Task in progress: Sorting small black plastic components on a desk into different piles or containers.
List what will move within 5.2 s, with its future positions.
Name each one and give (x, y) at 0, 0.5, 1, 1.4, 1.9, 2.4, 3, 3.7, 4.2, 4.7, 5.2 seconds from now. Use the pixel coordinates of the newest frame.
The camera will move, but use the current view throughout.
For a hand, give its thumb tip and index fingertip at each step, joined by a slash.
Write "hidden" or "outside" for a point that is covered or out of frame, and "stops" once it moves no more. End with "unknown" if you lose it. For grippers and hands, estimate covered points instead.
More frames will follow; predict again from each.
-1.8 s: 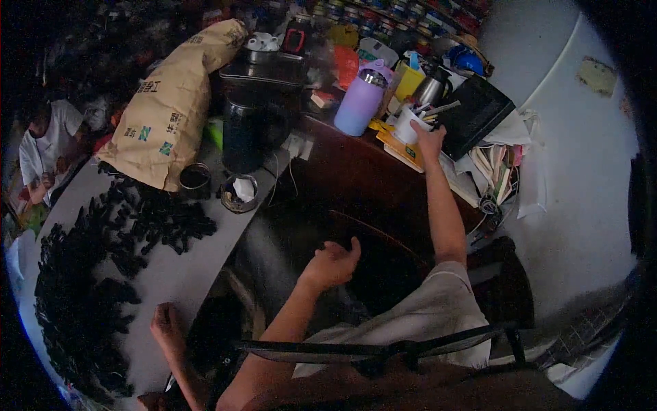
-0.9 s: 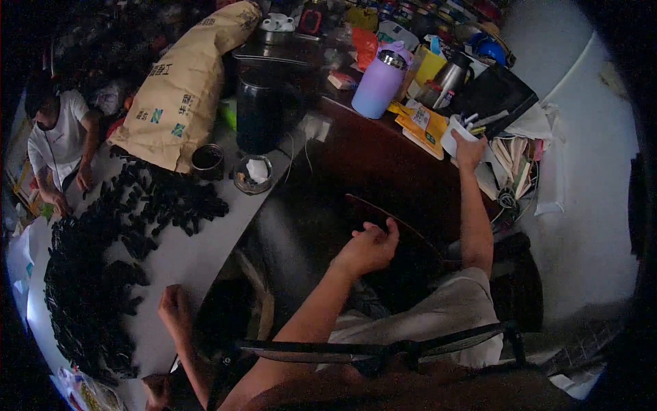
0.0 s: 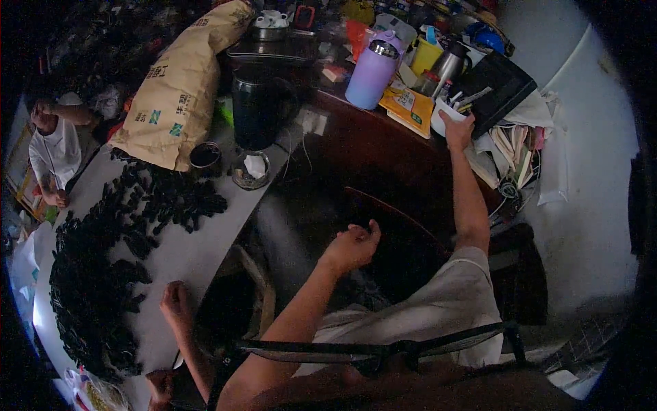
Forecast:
yellow paper packet: (408, 108) (408, 108) (393, 103) (406, 100) (425, 90) (413, 100) (403, 111) stops
peach-covered spiral notebook: hidden hidden (393, 118) (393, 118) (393, 118) (391, 109) (377, 126) (402, 116) (409, 134) (246, 258) (138, 398)
left hand: (350, 236)/(348, 230) (336, 236)/(344, 221) (272, 234)/(272, 231) (283, 248)/(278, 246) (286, 254)/(287, 244) (280, 251)/(282, 243) (294, 259)/(297, 249) (317, 251)/(317, 238) (317, 254)/(314, 238) (281, 264)/(300, 249) (189, 295)/(185, 290)
right hand: (437, 111)/(472, 113) (439, 104)/(468, 109) (417, 124)/(435, 119) (411, 118)/(422, 115) (434, 98)/(444, 109) (388, 110)/(408, 106) (398, 139)/(404, 130) (429, 110)/(443, 105) (465, 127)/(466, 122) (289, 212)/(281, 210) (200, 304)/(198, 298)

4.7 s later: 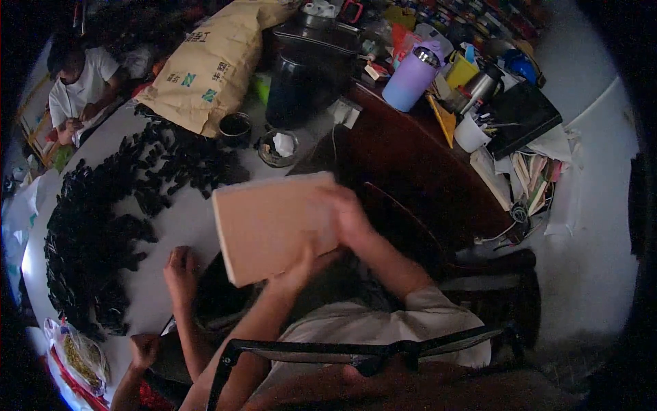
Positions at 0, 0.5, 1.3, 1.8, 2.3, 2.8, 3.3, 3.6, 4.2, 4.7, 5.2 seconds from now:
peach-covered spiral notebook: (276, 226) (101, 337) stops
long black plastic clip half: hidden hidden (131, 258) (167, 250) (167, 249) (175, 243) (190, 241) (192, 243) (197, 255) hidden hidden
short black plastic clip piece: hidden hidden (196, 196) (198, 200) (193, 212) (198, 235) (198, 241) (198, 241) (202, 248) hidden hidden
left hand: (297, 244)/(319, 233) (198, 257)/(194, 251) (146, 261)/(137, 249) (180, 257)/(175, 249) (172, 261)/(163, 253) (179, 255)/(172, 249) (199, 255)/(183, 247) (199, 255)/(188, 248) (201, 260)/(197, 255) (159, 245)/(149, 231) (160, 250)/(152, 237)
right hand: (321, 192)/(313, 189) (209, 268)/(207, 261) (202, 205)/(203, 192) (202, 201)/(196, 189) (197, 213)/(193, 204) (200, 236)/(195, 230) (200, 241)/(198, 239) (201, 243)/(198, 237) (202, 249)/(205, 246) (221, 266)/(215, 261) (215, 195)/(212, 186)

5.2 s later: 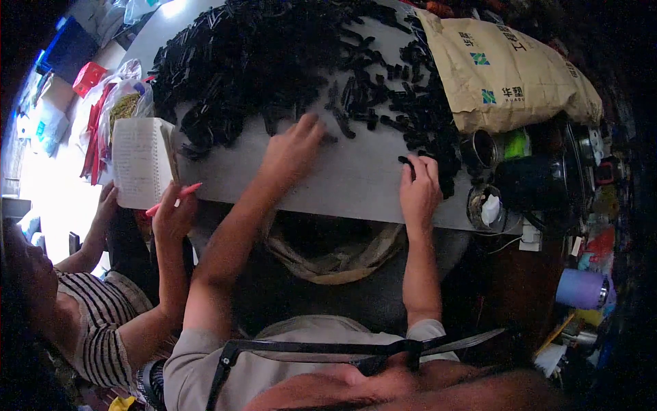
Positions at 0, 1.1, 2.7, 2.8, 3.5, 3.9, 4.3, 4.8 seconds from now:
long black plastic clip half: (323, 136) (326, 161) (353, 190) (352, 194) (350, 198) hidden hidden hidden
short black plastic clip piece: (407, 164) (388, 177) (363, 191) (365, 195) (367, 201) hidden hidden hidden
long black plastic clip half: hidden (315, 142) (315, 142) (315, 142) (315, 142) (316, 144) (319, 150) (335, 147)
short black plastic clip piece: hidden hidden hidden hidden hidden hidden (379, 121) (370, 166)
left hand: (312, 144)/(318, 127) (335, 171)/(328, 158) (352, 202)/(351, 185) (353, 208)/(351, 194) (346, 204)/(342, 191) (316, 163)/(313, 151) (316, 161)/(315, 149) (326, 155)/(334, 147)
right hand: (407, 167)/(413, 158) (379, 177)/(382, 165) (364, 191)/(366, 183) (361, 203)/(363, 192) (359, 204)/(364, 202) (354, 193)/(358, 183) (371, 128)/(375, 113) (366, 173)/(367, 169)

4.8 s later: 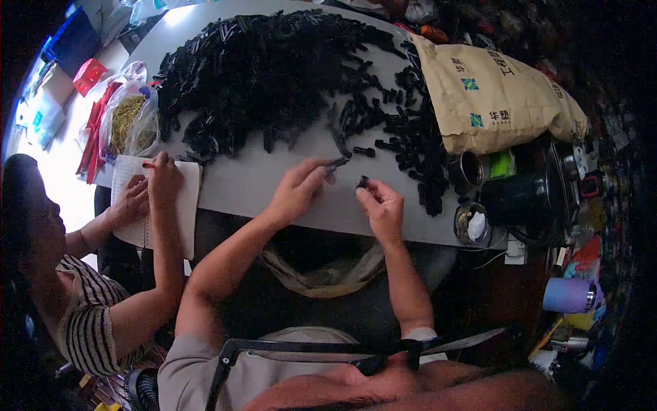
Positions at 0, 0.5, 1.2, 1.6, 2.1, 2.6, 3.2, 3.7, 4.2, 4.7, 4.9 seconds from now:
long black plastic clip half: (333, 164) (349, 184) (349, 197) (347, 206) (344, 212) hidden hidden hidden hidden hidden hidden
short black plastic clip piece: (363, 184) (350, 196) (354, 204) (356, 207) (355, 213) hidden hidden hidden hidden hidden hidden
long black plastic clip half: hidden hidden hidden hidden hidden (338, 140) (342, 178) (350, 187) (352, 196) (348, 206) (346, 209)
short black plastic clip piece: (363, 152) (363, 152) (363, 152) (363, 152) (363, 152) (363, 151) (363, 195) (354, 200) (356, 201) (357, 206) (358, 208)
left hand: (323, 173)/(330, 165) (337, 195)/(344, 184) (341, 213)/(347, 192) (342, 219)/(341, 206) (339, 222)/(336, 212) (344, 175)/(344, 155) (333, 190)/(338, 174) (347, 206)/(344, 182) (343, 210)/(344, 190) (343, 218)/(336, 206) (343, 219)/(342, 208)
right hand: (360, 191)/(361, 187) (356, 197)/(348, 196) (351, 210)/(355, 200) (350, 213)/(356, 206) (348, 223)/(352, 217) (361, 171)/(365, 160) (355, 198)/(359, 191) (356, 202)/(352, 196) (356, 207)/(359, 199) (355, 213)/(354, 196) (354, 217)/(355, 204)

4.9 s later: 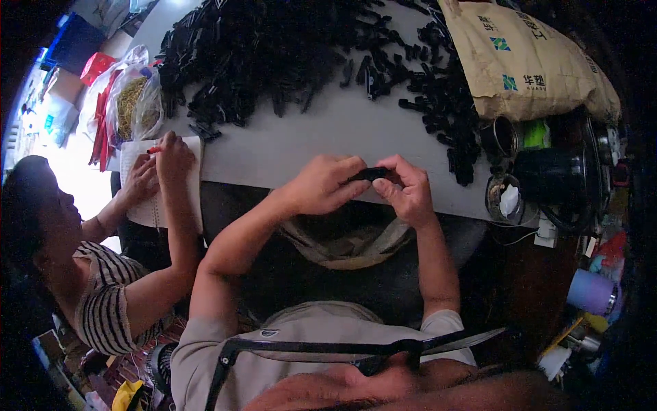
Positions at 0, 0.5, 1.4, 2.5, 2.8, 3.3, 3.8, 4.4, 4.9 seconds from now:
long black plastic clip half: hidden hidden (342, 134) (363, 155) (365, 161) (361, 167) (368, 188) hidden hidden
short black plastic clip piece: hidden hidden (389, 131) (370, 162) (373, 165) (377, 171) (383, 184) hidden hidden
left hand: (362, 186)/(361, 173) (350, 178)/(350, 167) (334, 144)/(344, 130) (360, 172)/(360, 152) (357, 178)/(357, 158) (360, 178)/(359, 170) (359, 183)/(357, 177) (346, 138)/(335, 138) (341, 133)/(334, 101)
right hand: (373, 184)/(376, 169) (371, 184)/(373, 177) (397, 135)/(399, 127) (373, 166)/(373, 160) (372, 168)/(377, 152) (371, 173)/(379, 168) (370, 192)/(374, 190) (360, 75)/(373, 46) (327, 24)/(339, 6)

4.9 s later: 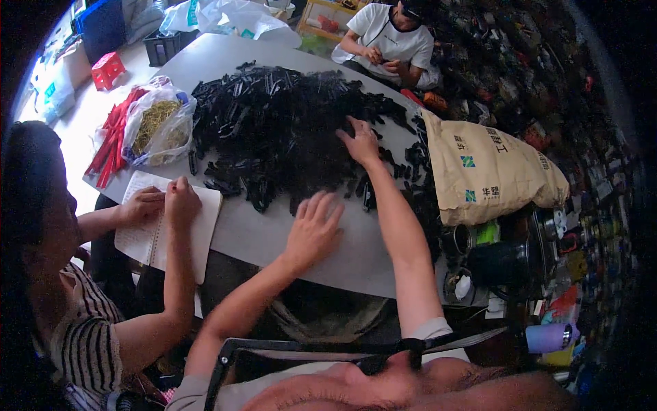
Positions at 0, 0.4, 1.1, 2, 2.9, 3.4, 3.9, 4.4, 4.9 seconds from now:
left hand: (339, 234)/(341, 208) (342, 235)/(339, 194) (342, 237)/(339, 200) unknown
right hand: (339, 132)/(351, 117) (335, 157)/(342, 144) (387, 157)/(390, 152) (435, 161)/(450, 161) (397, 181)/(409, 177) (383, 209)/(391, 196) (355, 266)/(374, 247) (382, 268)/(390, 259) (378, 268)/(382, 259)

